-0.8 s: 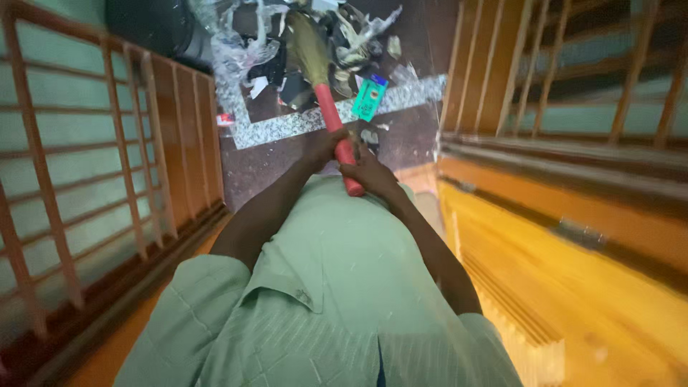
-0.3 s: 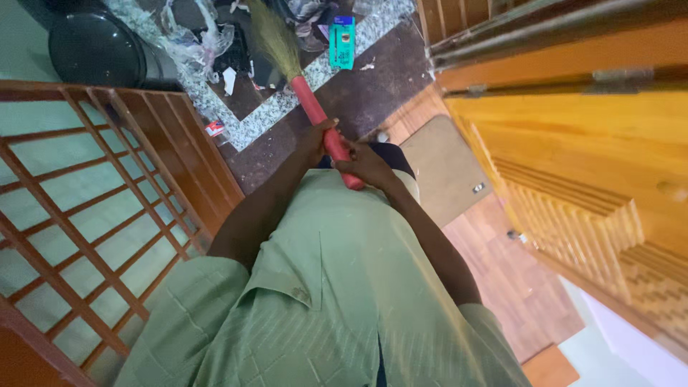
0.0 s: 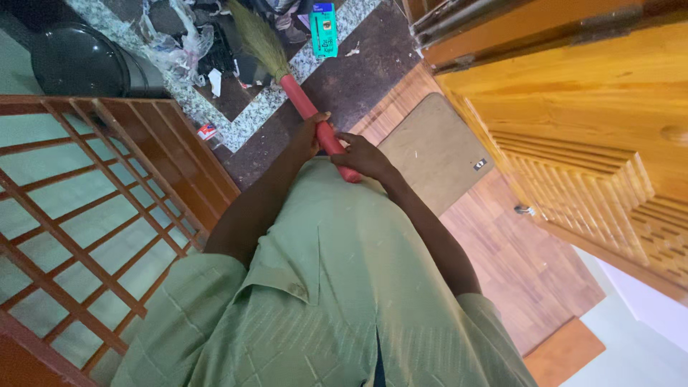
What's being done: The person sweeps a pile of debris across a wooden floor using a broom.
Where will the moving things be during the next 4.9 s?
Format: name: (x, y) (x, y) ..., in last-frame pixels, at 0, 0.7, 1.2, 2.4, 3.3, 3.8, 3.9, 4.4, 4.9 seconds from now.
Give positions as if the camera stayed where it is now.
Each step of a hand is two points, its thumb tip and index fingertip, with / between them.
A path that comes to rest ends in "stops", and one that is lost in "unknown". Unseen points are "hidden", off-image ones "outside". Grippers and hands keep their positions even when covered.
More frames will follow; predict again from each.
grass broom with red handle: (288, 83) (370, 143) (360, 166) (348, 118) (396, 63) outside outside (374, 33) outside
teal packet: (324, 30) (324, 30) (324, 30) (324, 30) (324, 30) (324, 30) (324, 30) (324, 30) outside
pile of mixed debris: (224, 41) (224, 41) (224, 41) (224, 41) (224, 41) outside outside outside outside
left hand: (326, 113)/(327, 118) (368, 181)/(364, 180) (353, 185)/(349, 189) (356, 149)/(353, 154) (388, 97)/(384, 100) (377, 28)/(371, 30) (388, 38)/(383, 42) (387, 71)/(381, 81) (378, 36)/(375, 43)
right hand: (333, 160)/(335, 135) (353, 221)/(354, 212) (323, 200)/(320, 198) (346, 175)/(345, 172) (375, 94)/(367, 100) (379, 33)/(376, 28) (391, 32)/(388, 29) (372, 72)/(368, 77) (372, 47)/(373, 39)

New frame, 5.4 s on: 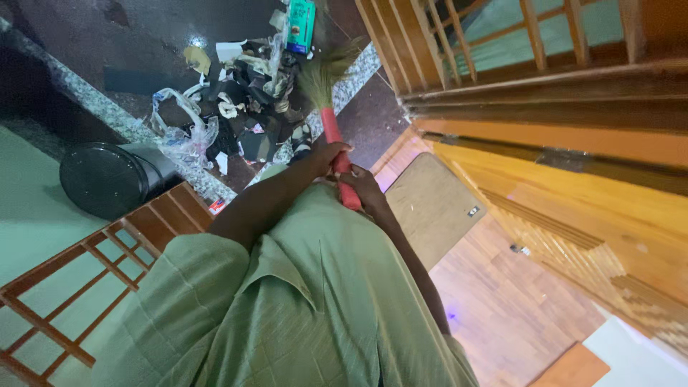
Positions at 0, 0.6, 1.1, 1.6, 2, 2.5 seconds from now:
grass broom with red handle: (328, 116) (313, 106) (295, 222) (286, 258) (286, 265) (309, 206)
left hand: (354, 146)/(349, 148) (350, 127)/(349, 136) (333, 193)/(336, 194) (322, 213)/(326, 213) (314, 227)/(319, 225) (334, 177)/(343, 173)
right hand: (338, 175)/(337, 170) (354, 180)/(350, 153) (365, 247)/(351, 230) (347, 266)/(338, 259) (337, 266)/(326, 260) (348, 198)/(343, 194)

